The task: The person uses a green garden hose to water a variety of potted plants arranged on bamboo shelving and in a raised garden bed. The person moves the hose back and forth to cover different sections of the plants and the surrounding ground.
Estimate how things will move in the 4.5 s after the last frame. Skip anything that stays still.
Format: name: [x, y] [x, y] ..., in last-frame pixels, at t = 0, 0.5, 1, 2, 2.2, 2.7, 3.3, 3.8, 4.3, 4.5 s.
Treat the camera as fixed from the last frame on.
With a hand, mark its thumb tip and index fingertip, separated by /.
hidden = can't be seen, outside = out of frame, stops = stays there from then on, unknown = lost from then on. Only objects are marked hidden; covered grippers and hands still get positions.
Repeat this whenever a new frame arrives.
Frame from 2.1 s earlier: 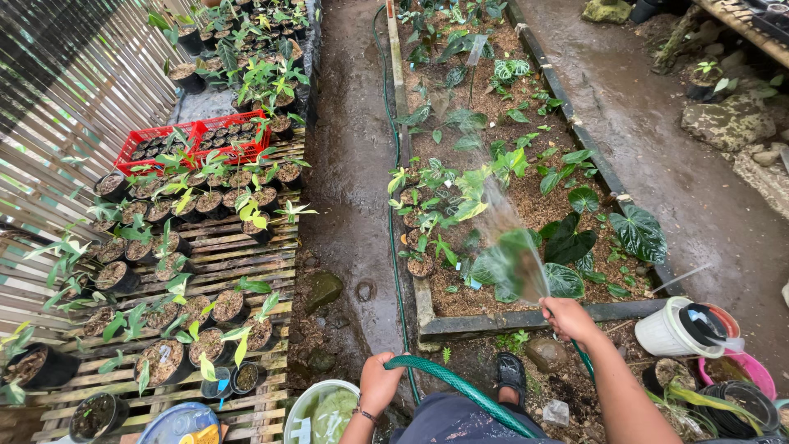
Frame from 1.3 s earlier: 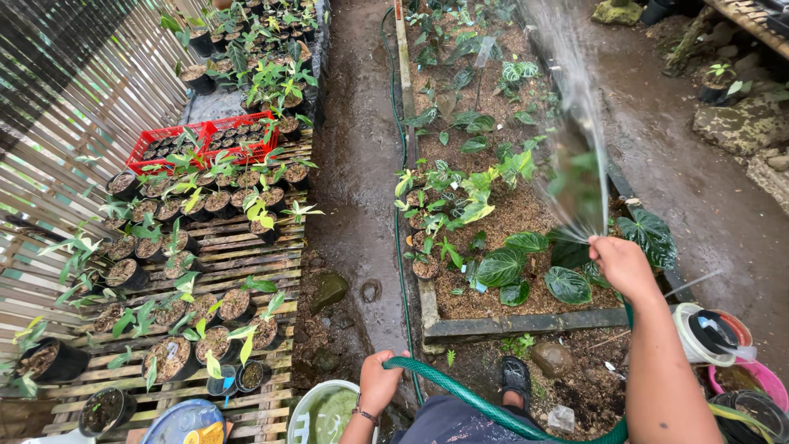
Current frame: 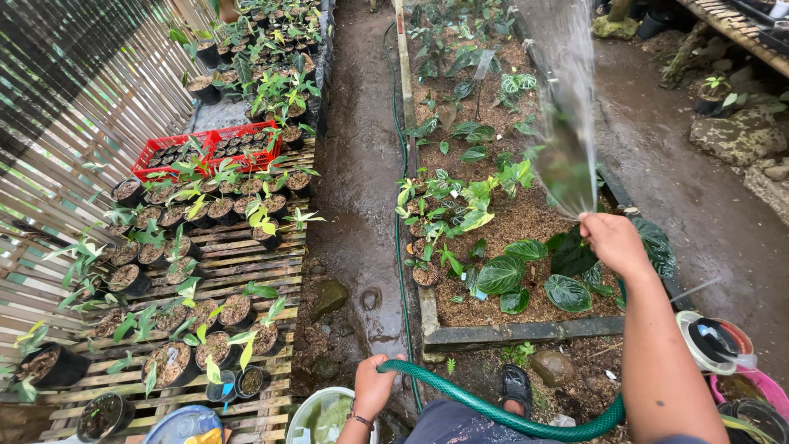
green garden hose: [518, 422] [518, 424] [520, 426] [512, 431] [509, 430] [495, 418] [518, 428] [524, 426] stops
left hand: [402, 357]/[385, 380] [402, 359]/[385, 380] [398, 359]/[384, 381] [407, 362]/[391, 385] [407, 366]/[391, 387] [406, 375]/[393, 398] [404, 373]/[390, 397] [401, 369]/[386, 392] stops
right hand: [585, 216]/[585, 236] [583, 215]/[584, 236] [587, 222]/[588, 240] [605, 253]/[605, 272] [603, 253]/[604, 271] [596, 239]/[596, 255] [595, 223]/[595, 242] [596, 216]/[598, 234] [596, 211]/[596, 231] [597, 204]/[597, 224]

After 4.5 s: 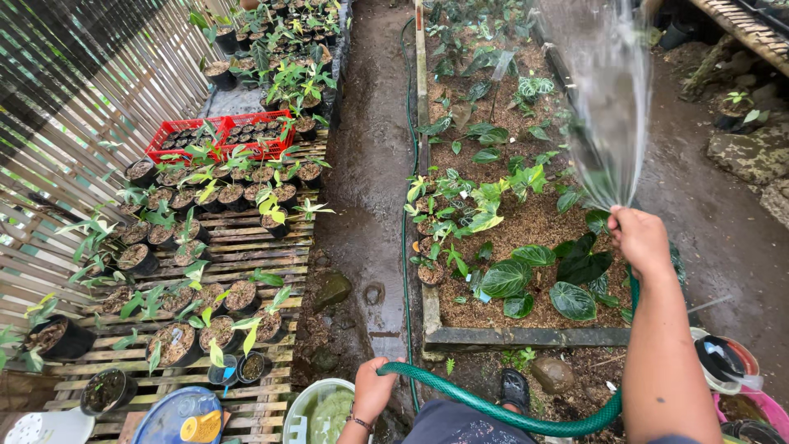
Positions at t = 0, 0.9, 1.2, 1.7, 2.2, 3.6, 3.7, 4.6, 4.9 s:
green garden hose: [520, 422] [513, 412] [511, 416] [497, 425] [493, 423] [495, 427] [495, 427] [509, 434] [516, 429]
left hand: [401, 360]/[386, 382] [396, 358]/[382, 380] [395, 355]/[381, 377] [402, 353]/[384, 374] [408, 357]/[396, 373] [417, 362]/[401, 380] [418, 362]/[401, 379] [412, 357]/[394, 378] [404, 357]/[385, 377]
right hand: [612, 210]/[610, 229] [601, 207]/[599, 225] [604, 220]/[601, 237] [595, 262]/[592, 277] [599, 296]/[597, 311] [608, 300]/[610, 317] [606, 303]/[608, 320] [607, 260]/[607, 277] [592, 233]/[592, 251]

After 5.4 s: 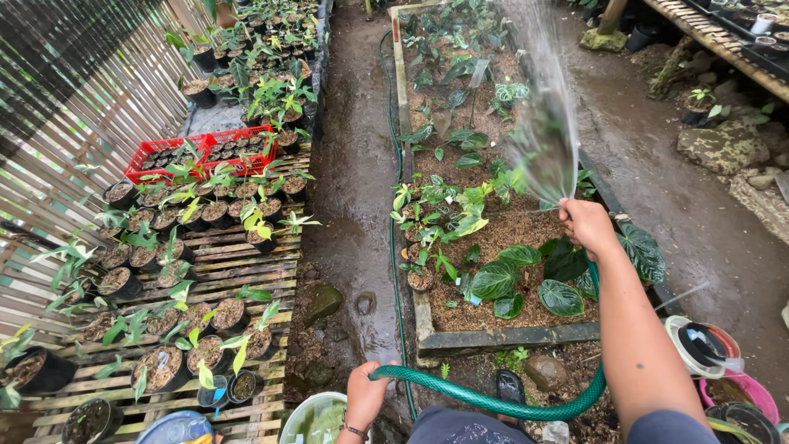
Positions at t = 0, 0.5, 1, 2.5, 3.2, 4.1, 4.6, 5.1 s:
green garden hose: [508, 408] [507, 403] [505, 398] [496, 423] [495, 423] [498, 422] [497, 425] [495, 427]
left hand: [394, 364]/[377, 387] [396, 362]/[380, 384] [396, 362]/[381, 384] [406, 360]/[389, 380] [409, 364]/[396, 379] [411, 359]/[407, 368] [413, 354]/[401, 373] [407, 355]/[394, 375]
right hand: [561, 203]/[564, 220] [557, 193]/[560, 211] [548, 181]/[552, 200] [580, 278]/[580, 293] [573, 310]/[574, 324] [571, 303]/[573, 317] [557, 287]/[561, 302] [545, 270]/[551, 285]

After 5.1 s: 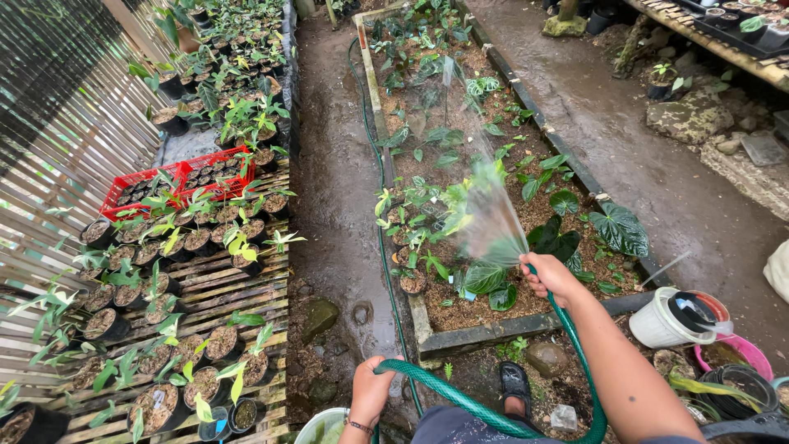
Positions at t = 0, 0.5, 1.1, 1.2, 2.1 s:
left hand: [399, 358]/[389, 380] [400, 359]/[390, 380] [404, 366]/[403, 371] stops
right hand: [525, 257]/[532, 271] [523, 262]/[531, 276] [527, 278]/[536, 292] [530, 277]/[536, 291] [554, 296]/[558, 312]

